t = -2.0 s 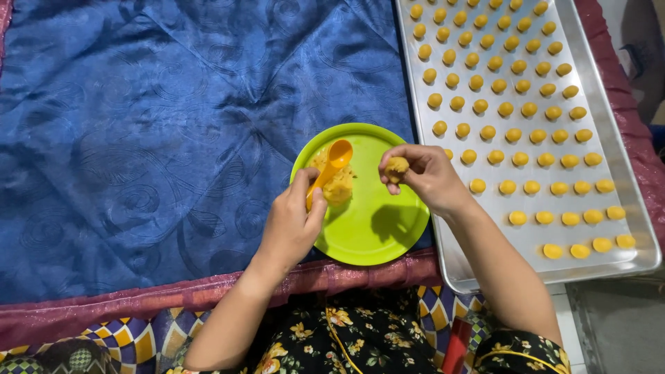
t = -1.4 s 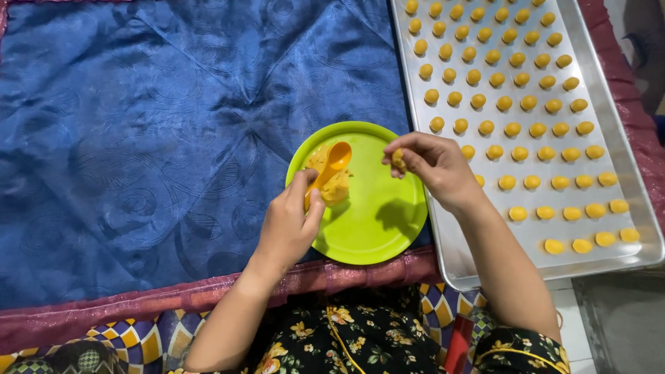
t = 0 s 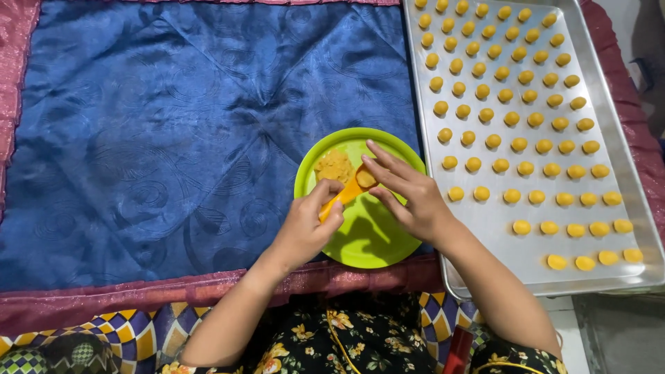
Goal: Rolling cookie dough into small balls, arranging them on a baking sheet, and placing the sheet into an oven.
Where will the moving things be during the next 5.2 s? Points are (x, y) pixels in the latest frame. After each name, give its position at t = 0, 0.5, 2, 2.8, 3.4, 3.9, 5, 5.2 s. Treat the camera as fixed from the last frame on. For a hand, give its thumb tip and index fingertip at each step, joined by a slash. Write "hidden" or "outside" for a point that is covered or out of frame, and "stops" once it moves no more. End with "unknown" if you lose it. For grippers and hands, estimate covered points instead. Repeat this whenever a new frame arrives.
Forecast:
orange plastic measuring spoon: (350, 191) (361, 199) (357, 189) (382, 249) stops
small yellow dough ball: (366, 179) (380, 184) (404, 164) hidden hidden hidden hidden (478, 284)
left hand: (338, 204)/(345, 191) (348, 214)/(356, 201) (344, 208)/(344, 197) (352, 232)/(399, 184) (401, 275)/(450, 252) (371, 240)/(427, 229) (413, 210)/(455, 213) (463, 248)/(486, 228)
right hand: (371, 186)/(361, 158) (379, 188)/(367, 178) (407, 167)/(395, 137) (348, 305)/(353, 249) outside/(308, 287) outside/(308, 288) (406, 280)/(412, 247) (467, 284)/(475, 264)

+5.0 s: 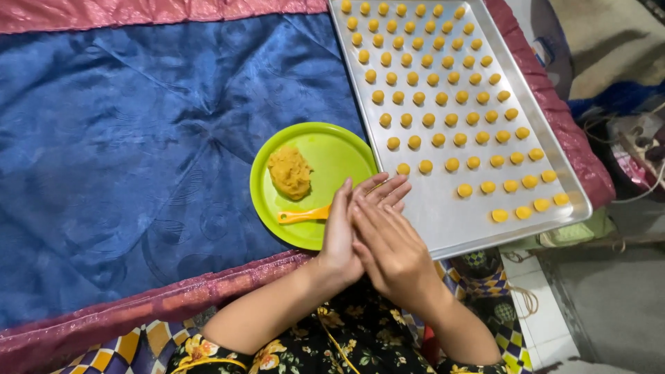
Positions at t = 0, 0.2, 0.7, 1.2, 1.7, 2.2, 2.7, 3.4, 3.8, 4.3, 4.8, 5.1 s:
orange plastic measuring spoon: (309, 215) (309, 215) (309, 215) (309, 215) (319, 201) (265, 170) (267, 169) (270, 171) stops
small yellow dough ball: hidden (413, 229) (485, 212) (476, 211) (464, 213) (453, 215) stops
left hand: (350, 178)/(387, 176) (396, 201)/(418, 186) (349, 168)/(379, 155) (320, 185)/(340, 157) (301, 203)/(300, 199) (267, 185)/(263, 178) (266, 185)/(264, 180) (267, 186)/(267, 179) stops
right hand: (352, 237)/(351, 206) (409, 236)/(410, 215) (484, 216)/(481, 206) (478, 227)/(473, 205) (402, 225)/(392, 191) (288, 200)/(289, 174) (296, 186)/(292, 185) (327, 170)/(310, 153) (336, 161)/(318, 159) (325, 158)/(312, 152) (307, 192)/(306, 181) (315, 187)/(308, 184)

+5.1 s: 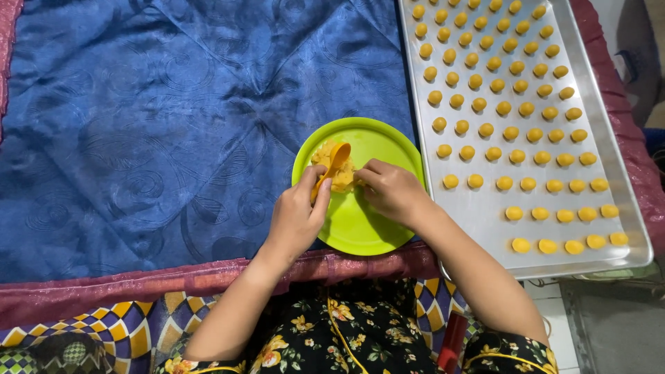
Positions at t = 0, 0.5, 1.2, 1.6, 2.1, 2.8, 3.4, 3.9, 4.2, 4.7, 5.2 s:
orange plastic measuring spoon: (332, 168) (333, 169) (333, 169) (333, 170) (334, 171) (334, 171) (334, 172) (334, 172) (334, 173) (345, 186) (349, 189)
small yellow dough ball: (380, 164) (372, 166) hidden hidden (365, 173) (392, 164) (402, 160) (397, 160) (394, 166) (383, 174) (366, 178)
left hand: (326, 183)/(326, 174) (326, 184)/(327, 175) (327, 184)/(328, 174) (328, 184)/(329, 175) (327, 184)/(328, 176) (328, 186)/(328, 177) (328, 186)/(327, 177) (329, 186)/(328, 177) (328, 186)/(330, 180) (339, 197)/(346, 192) (344, 199)/(353, 196)
right hand: (367, 185)/(360, 181) (362, 178)/(359, 163) (358, 173)/(347, 167) (356, 165)/(352, 170) (360, 180)/(354, 171) (380, 164)/(369, 159) (391, 159)/(377, 155) (386, 165)/(383, 141) (387, 175)/(370, 152) (376, 179)/(365, 161) (367, 184)/(369, 174)

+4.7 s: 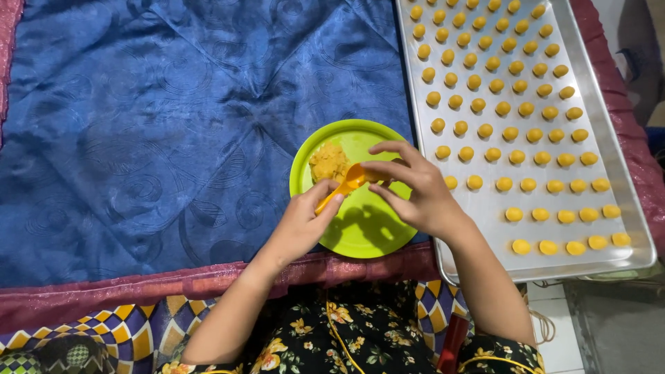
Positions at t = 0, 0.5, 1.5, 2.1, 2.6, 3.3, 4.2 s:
orange plastic measuring spoon: (343, 187) (347, 190) (350, 203) (340, 187) (348, 195) (345, 197) (374, 241)
small yellow dough ball: (380, 175) (364, 179) (367, 191) (354, 173) (363, 183) (362, 182) hidden
left hand: (338, 199)/(345, 194) (342, 200)/(351, 197) (348, 212)/(356, 207) (338, 199)/(344, 196) (343, 206)/(348, 205) (345, 207)/(351, 203) (346, 188)/(353, 181)
right hand: (374, 180)/(362, 162) (365, 185)/(367, 175) (365, 186)/(357, 176) (384, 172)/(370, 159) (380, 184)/(372, 179) (359, 185)/(355, 172) (358, 231)/(379, 184)

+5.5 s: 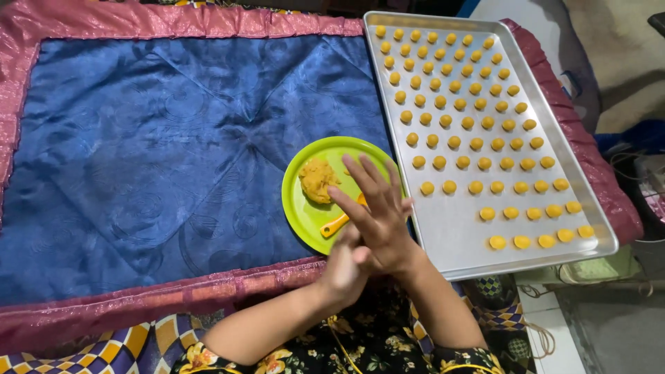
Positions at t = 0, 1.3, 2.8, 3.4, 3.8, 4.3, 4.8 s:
orange plastic measuring spoon: (344, 218) (344, 218) (344, 218) (363, 205) (348, 172) (308, 168) (315, 172)
small yellow dough ball: hidden hidden (487, 213) (468, 206) (458, 207) stops
left hand: (362, 233)/(388, 201) (344, 210)/(394, 194) (374, 199)/(387, 175) (346, 228)/(342, 214) (343, 197)/(335, 198) (307, 190)/(305, 179) (312, 194)/(311, 182)
right hand: (347, 258)/(320, 199) (335, 332)/(284, 265) (474, 223)/(480, 200) (471, 209)/(468, 196) (453, 185)/(446, 162) (326, 207)/(325, 175) (330, 185)/(333, 184)

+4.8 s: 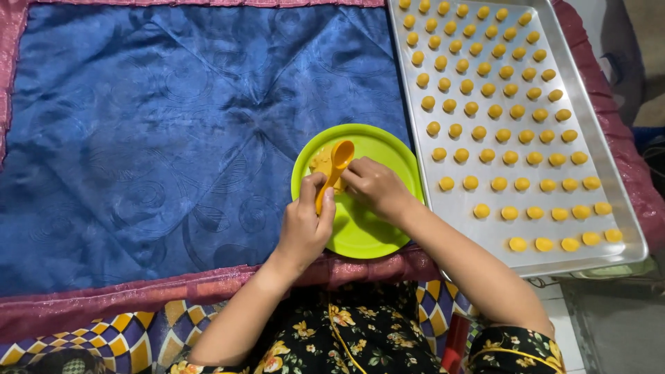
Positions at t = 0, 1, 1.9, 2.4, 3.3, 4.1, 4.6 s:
orange plastic measuring spoon: (335, 173) (339, 175) (339, 175) (339, 176) (340, 175) (342, 180) (352, 186)
small yellow dough piece: hidden (358, 175) (397, 152) (413, 147) (426, 147) (411, 152) (387, 168)
left hand: (328, 192)/(328, 179) (330, 193)/(330, 181) (330, 194)/(330, 181) (330, 194)/(331, 181) (331, 195)/(332, 182) (334, 193)/(342, 187) (344, 201)/(352, 195)
right hand: (346, 178)/(350, 178) (362, 181)/(358, 171) (397, 163)/(384, 143) (408, 153)/(397, 146) (410, 150)/(400, 140) (395, 160)/(398, 124) (390, 172)/(375, 152)

